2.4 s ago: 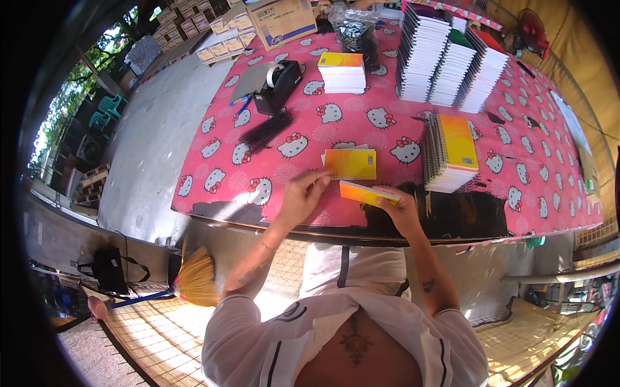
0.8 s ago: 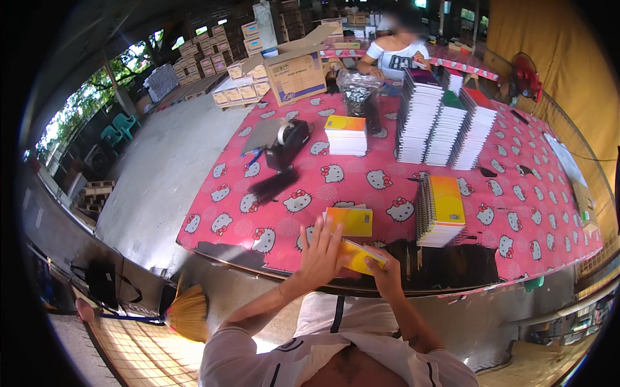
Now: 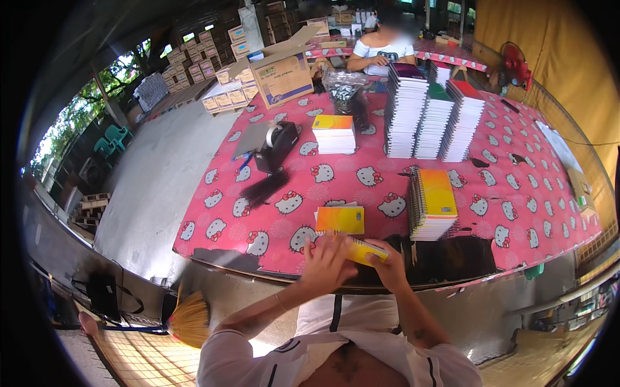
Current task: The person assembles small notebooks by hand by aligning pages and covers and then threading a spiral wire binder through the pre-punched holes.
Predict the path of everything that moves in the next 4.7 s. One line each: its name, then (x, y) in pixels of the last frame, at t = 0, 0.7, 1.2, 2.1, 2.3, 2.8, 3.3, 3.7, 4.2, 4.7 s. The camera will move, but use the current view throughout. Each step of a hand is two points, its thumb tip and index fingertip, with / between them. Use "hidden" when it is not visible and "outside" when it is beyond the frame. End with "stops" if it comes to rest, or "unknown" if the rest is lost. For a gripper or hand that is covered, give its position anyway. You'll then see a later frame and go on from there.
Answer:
small yellow-orange notebook: (360, 251) (347, 255) (347, 252) (348, 252) (345, 253) (349, 258) (346, 259) (349, 261) (350, 264) (408, 224)
black spiral wire: (334, 235) (338, 245) (340, 242) (339, 240) (339, 244) (358, 253) hidden hidden hidden hidden
left hand: (353, 269)/(350, 241) (362, 281)/(353, 249) (361, 284)/(355, 254) (367, 281)/(362, 246) (361, 274)/(357, 249) (363, 260)/(361, 252) (365, 263)/(365, 254) (362, 265)/(363, 255) (358, 266)/(355, 255) (406, 236)/(409, 214)
right hand: (366, 256)/(364, 243) (358, 262)/(355, 250) (356, 259)/(354, 249) (356, 261)/(353, 252) (354, 262)/(354, 251) (372, 263)/(371, 254) (368, 263)/(370, 256) (373, 260)/(371, 255) (370, 265)/(369, 260) (403, 250)/(420, 213)

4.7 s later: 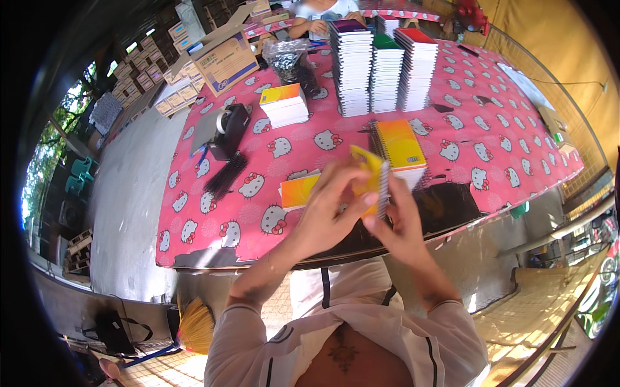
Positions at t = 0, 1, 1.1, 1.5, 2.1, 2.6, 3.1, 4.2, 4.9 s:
small yellow-orange notebook: (370, 181) (399, 142) stops
small yellow-orange notebook: (301, 191) (301, 191) (301, 191) (305, 190) (303, 189) (302, 189) (313, 226) (328, 225) (319, 224)
yellow cover with punched pages: hidden hidden hidden hidden hidden (306, 195) (306, 195) (306, 190) (272, 173)
left hand: (370, 195)/(369, 171) (394, 114)/(391, 110) (368, 119)/(367, 109) (307, 207)/(309, 197) (301, 191)/(302, 185) (292, 175)/(290, 167) (260, 176)/(252, 167) (329, 204)/(336, 187) (260, 160)/(267, 148)
right hand: (370, 210)/(382, 167) (381, 152)/(386, 145) (379, 156)/(385, 145) (341, 191)/(336, 178) (336, 200)/(329, 187) (327, 181)/(328, 173) (333, 223)/(334, 217) (346, 224)/(347, 217) (332, 216)/(333, 207)

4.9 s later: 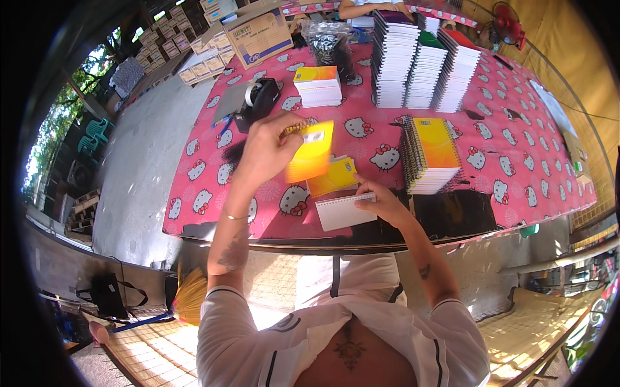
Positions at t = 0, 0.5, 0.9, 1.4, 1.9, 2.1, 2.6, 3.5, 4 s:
small yellow-orange notebook: (346, 211) (353, 197) (345, 203) (348, 202) (348, 207) (348, 207) (347, 210) (344, 216) (342, 214)
black spiral wire: hidden hidden hidden (311, 197) (301, 195) (314, 197) (316, 196) (319, 199) (317, 208)
left hand: (295, 136)/(304, 125) (339, 203)/(349, 184) (331, 217)/(336, 188) (312, 202)/(310, 195) (311, 202)/(310, 194) (320, 204)/(321, 196) (329, 204)/(325, 189) (338, 210)/(328, 182) (328, 217)/(323, 209)
right hand: (356, 205)/(358, 196) (360, 203)/(364, 189) (353, 205)/(355, 193) (359, 205)/(357, 196) (359, 208)/(356, 199) (360, 208)/(357, 200) (358, 210)/(355, 201) (350, 213)/(347, 203) (346, 219)/(341, 208)

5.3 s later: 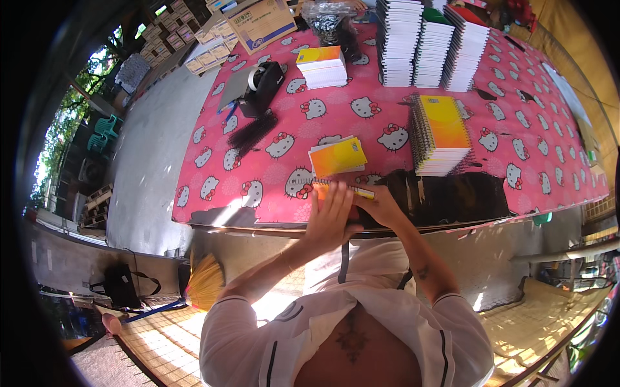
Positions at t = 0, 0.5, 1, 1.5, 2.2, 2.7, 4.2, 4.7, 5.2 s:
small yellow-orange notebook: (343, 192) (341, 195) (348, 197) (366, 177) (445, 120) stops
small yellow-orange notebook: (338, 157) (338, 157) (338, 157) (338, 157) (338, 157) (338, 153) (344, 152) (351, 175) (345, 186)
black spiral wire: (325, 182) (338, 189) (354, 191) (371, 175) hidden hidden hidden hidden hidden
left hand: (363, 229)/(348, 193) (370, 223)/(356, 186) (360, 201)/(361, 192) (357, 188)/(367, 171) (380, 135)/(389, 125) (342, 172)/(342, 163) (340, 151)/(339, 145) (346, 179)/(352, 169) (336, 191)/(336, 169)
right hand: (352, 200)/(347, 187) (352, 202)/(349, 193) (373, 195)/(370, 190) (399, 179)/(405, 162) (475, 162)/(490, 141) (369, 180)/(372, 163) (365, 163)/(360, 145) (361, 189)/(369, 160) (354, 188)/(358, 167)

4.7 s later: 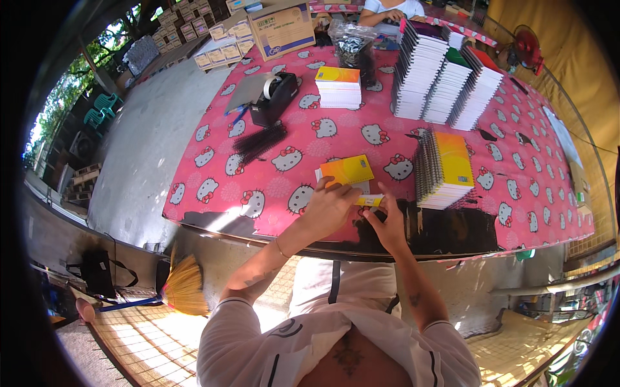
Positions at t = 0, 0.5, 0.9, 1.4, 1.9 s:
small yellow-orange notebook: (356, 199) (349, 209) (356, 213) (361, 207) (361, 208)
black spiral wire: hidden hidden hidden (269, 139) (303, 185)
left hand: (352, 203)/(359, 193) (340, 212)/(344, 192) (270, 142)/(264, 135) (282, 146)/(280, 132) (313, 188)/(310, 183)
right hand: (364, 214)/(375, 186) (357, 212)/(364, 192) (367, 216)/(365, 205) stops

